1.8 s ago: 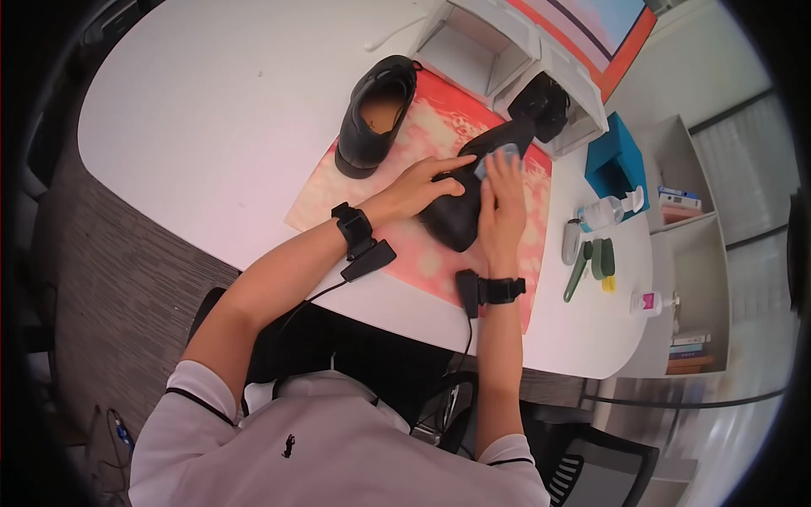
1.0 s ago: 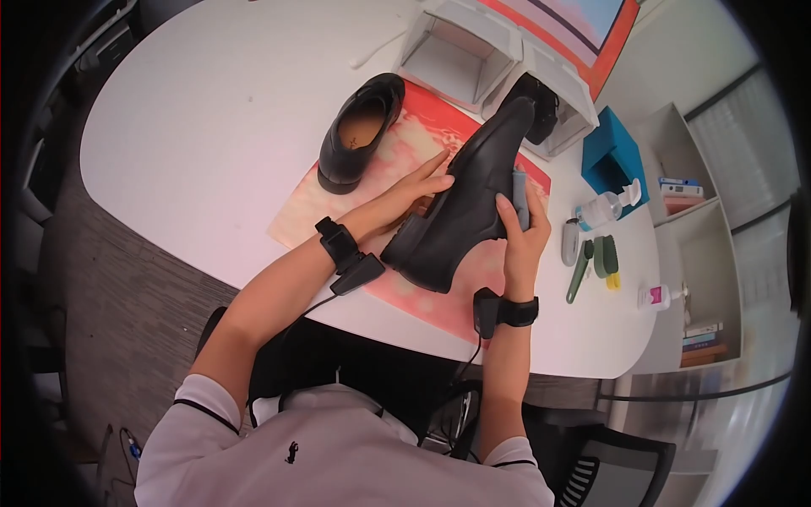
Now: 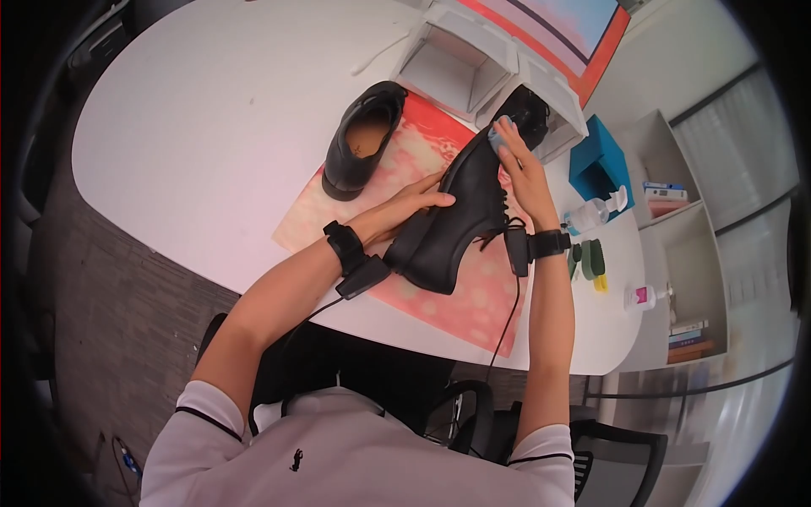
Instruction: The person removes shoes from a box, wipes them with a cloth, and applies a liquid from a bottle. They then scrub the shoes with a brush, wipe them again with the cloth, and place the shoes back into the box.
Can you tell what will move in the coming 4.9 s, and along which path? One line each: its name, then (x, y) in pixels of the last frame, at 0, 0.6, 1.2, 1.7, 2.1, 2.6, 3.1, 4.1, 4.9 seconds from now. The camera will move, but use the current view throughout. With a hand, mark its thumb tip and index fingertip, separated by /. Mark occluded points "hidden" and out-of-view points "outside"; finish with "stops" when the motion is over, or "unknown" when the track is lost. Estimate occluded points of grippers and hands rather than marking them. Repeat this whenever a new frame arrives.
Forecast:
black leather lace-up shoe: (465, 209) (457, 193) (460, 206) (460, 206) (452, 225) (445, 217) (446, 215) (447, 215) (441, 201)
folded blue-gray cloth: (502, 136) (509, 141) (515, 179) (526, 183) (494, 176) (488, 170) (483, 165) (486, 181) (496, 180)
left hand: (454, 200)/(458, 178) (434, 183)/(449, 202) (449, 188)/(460, 199) (448, 196)/(449, 193) (446, 208)/(459, 203) (434, 199)/(446, 203) (436, 196)/(448, 205) (443, 184)/(451, 200) (419, 176)/(438, 187)
right hand: (502, 150)/(496, 125) (509, 146)/(504, 128) (518, 177)/(512, 161) (529, 177)/(538, 164) (494, 177)/(485, 162) (488, 181)/(479, 163) (482, 173)/(470, 160) (501, 184)/(483, 167) (488, 201)/(492, 174)

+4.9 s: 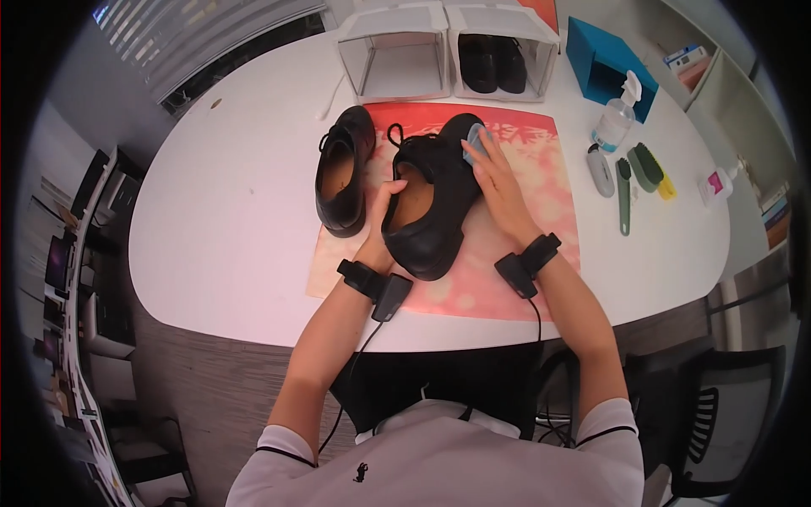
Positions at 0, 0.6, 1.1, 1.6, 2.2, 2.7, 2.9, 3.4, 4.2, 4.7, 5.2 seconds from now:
black leather lace-up shoe: (435, 193) (429, 188) (428, 189) (436, 201) (419, 175) (434, 197) (420, 192) (434, 198) (431, 199) (417, 189) (425, 195)
folded blue-gray cloth: (475, 143) (484, 173) (487, 176) (476, 157) (413, 227) (484, 151) (450, 174) (477, 154) (477, 158) (428, 193) (473, 154)
left hand: (399, 182)/(425, 181) (397, 180)/(427, 170) (388, 177)/(433, 172) (404, 181)/(434, 180) (378, 179)/(401, 177) (401, 180)/(430, 178) (387, 177)/(416, 167) (401, 183)/(430, 184) (401, 178)/(430, 178) (380, 176)/(413, 168) (396, 174)/(428, 170)
right hand: (478, 168)/(469, 140) (477, 176)/(478, 145) (489, 171)/(489, 138) (476, 175)/(467, 153) (417, 267)/(385, 256) (488, 169)/(477, 148) (449, 201)/(433, 180) (476, 176)/(462, 155) (476, 176)/(466, 156) (428, 230)/(408, 206) (476, 173)/(466, 152)

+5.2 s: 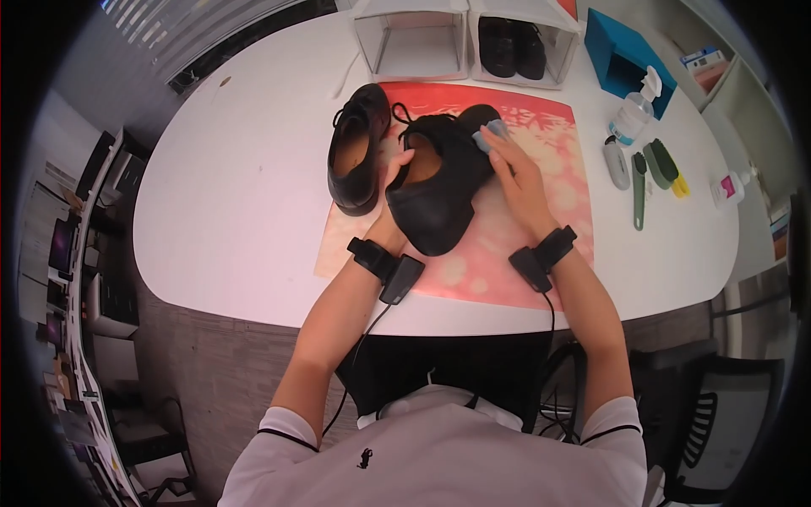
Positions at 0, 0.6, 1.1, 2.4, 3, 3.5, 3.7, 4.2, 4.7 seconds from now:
black leather lace-up shoe: (441, 175) (423, 154) (447, 169) (459, 167) (459, 167) (459, 167) (459, 167) (452, 159) (496, 162)
black leather lace-up shoe: (359, 147) (359, 147) (359, 147) (359, 147) (359, 147) (359, 147) (359, 147) (356, 149) (410, 157)
folded blue-gray cloth: (492, 136) (440, 192) (468, 172) (503, 150) (264, 145) (289, 181) stops
left hand: (412, 152)/(445, 149) (386, 150)/(425, 148) (424, 151)/(449, 152) (487, 176)/(480, 104) (267, 163)/(249, 142) (353, 264)/(339, 226) (353, 261)/(338, 224) (370, 205)/(361, 162) (427, 213)/(430, 177)
right hand: (495, 155)/(485, 133) (433, 244)/(410, 232) (475, 186)/(456, 164) (534, 154)/(525, 148) (513, 167)/(526, 146) (508, 186)/(518, 150) (509, 181)/(519, 148) (460, 224)/(466, 182) (491, 225)/(504, 191)

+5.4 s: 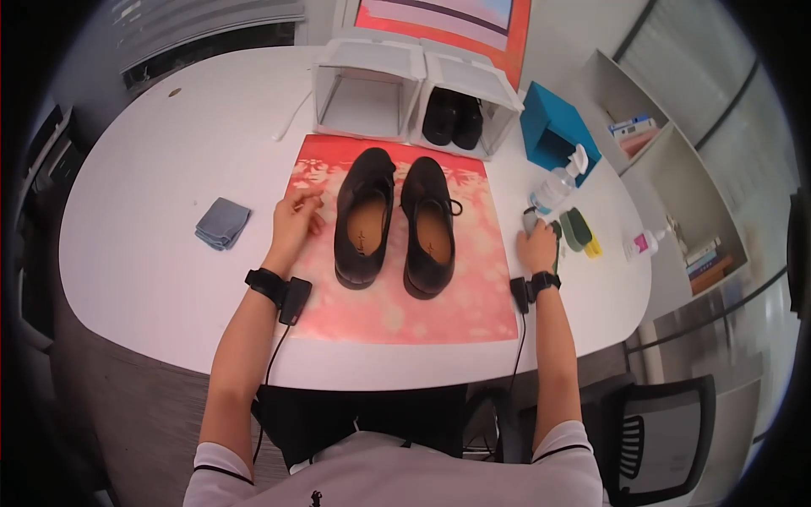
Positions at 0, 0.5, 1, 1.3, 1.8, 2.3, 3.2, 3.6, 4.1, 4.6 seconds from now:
small gray applicator bottle: (531, 222) (470, 162) (487, 162) (496, 189) (488, 227) (484, 281) (492, 250) (462, 274) (430, 236) (388, 178)
right hand: (523, 234)/(539, 221) (471, 177)/(474, 149) (479, 182)/(491, 149) (487, 199)/(501, 177) (479, 239)/(483, 235) (471, 296)/(480, 266) (473, 265)/(494, 247) (449, 291)/(472, 270) (418, 251)/(440, 229) (373, 163)/(377, 164)

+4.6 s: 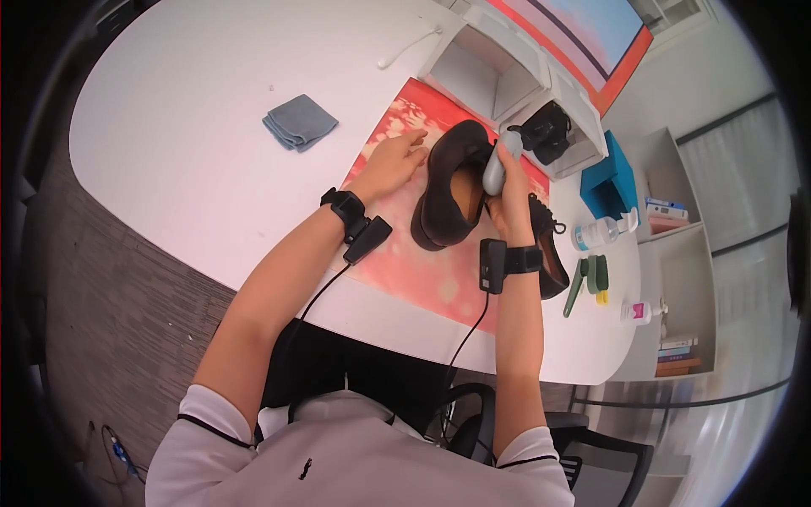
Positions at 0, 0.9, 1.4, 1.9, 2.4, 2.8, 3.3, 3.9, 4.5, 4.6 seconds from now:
black leather lace-up shoe: (452, 185) (433, 190) (433, 191) (442, 197) stops
small gray applicator bottle: (502, 162) (497, 145) (504, 139) (498, 214) (475, 226) (469, 257) (472, 283) (473, 288) (433, 187) (430, 185)
left hand: (423, 148)/(423, 132) (411, 131)/(416, 130) (409, 134)/(415, 131) (409, 135)/(415, 133) (411, 137)/(418, 133) (411, 136)/(417, 133) (410, 140)/(414, 135) (402, 145)/(415, 136) (398, 149)/(413, 133) (395, 146)/(410, 129)
right hand: (500, 144)/(493, 143) (487, 136)/(497, 135) (508, 130)/(497, 130) (495, 211)/(496, 200) (472, 227)/(471, 216) (465, 280)/(463, 248) (470, 296)/(477, 263) (471, 301)/(474, 267) (434, 203)/(445, 162) (432, 191)/(445, 163)

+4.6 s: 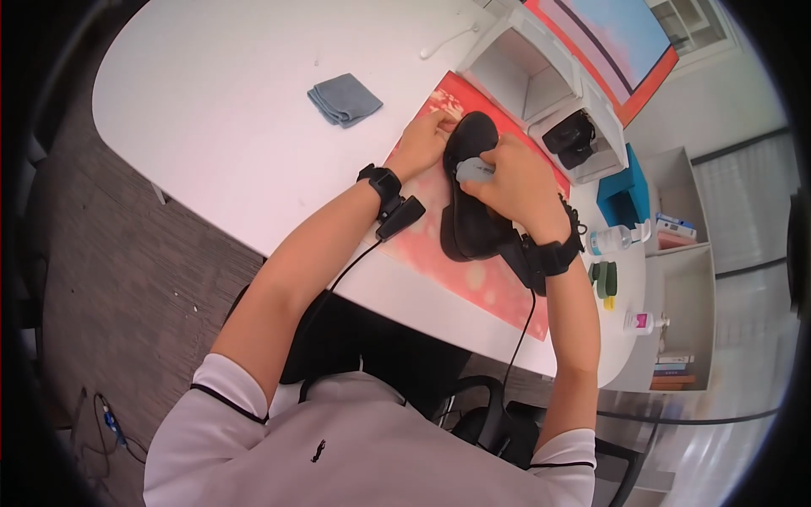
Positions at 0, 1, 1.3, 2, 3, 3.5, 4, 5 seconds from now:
black leather lace-up shoe: (474, 186) (474, 186) (474, 186) (474, 186) (476, 155) (470, 157) (470, 157) (481, 162)
small gray applicator bottle: (475, 172) (604, 250) (590, 256) stops
green long-handled brush: (593, 275) (593, 275) (593, 275) (593, 275) (593, 275) (589, 283) (632, 277) (529, 182)
left hand: (435, 133)/(451, 119) (434, 133)/(452, 118) (437, 134)/(453, 118) (450, 136)/(461, 116) (448, 125)/(455, 112) (451, 123)/(455, 113) (453, 126)/(454, 114) (470, 137)/(478, 149)
right hand: (475, 178)/(488, 154) (601, 250)/(613, 251) (594, 251)/(603, 248) (560, 256)/(578, 261) (452, 208)/(488, 180) (580, 292)/(592, 294) (616, 276)/(616, 277) (499, 192)/(497, 196)

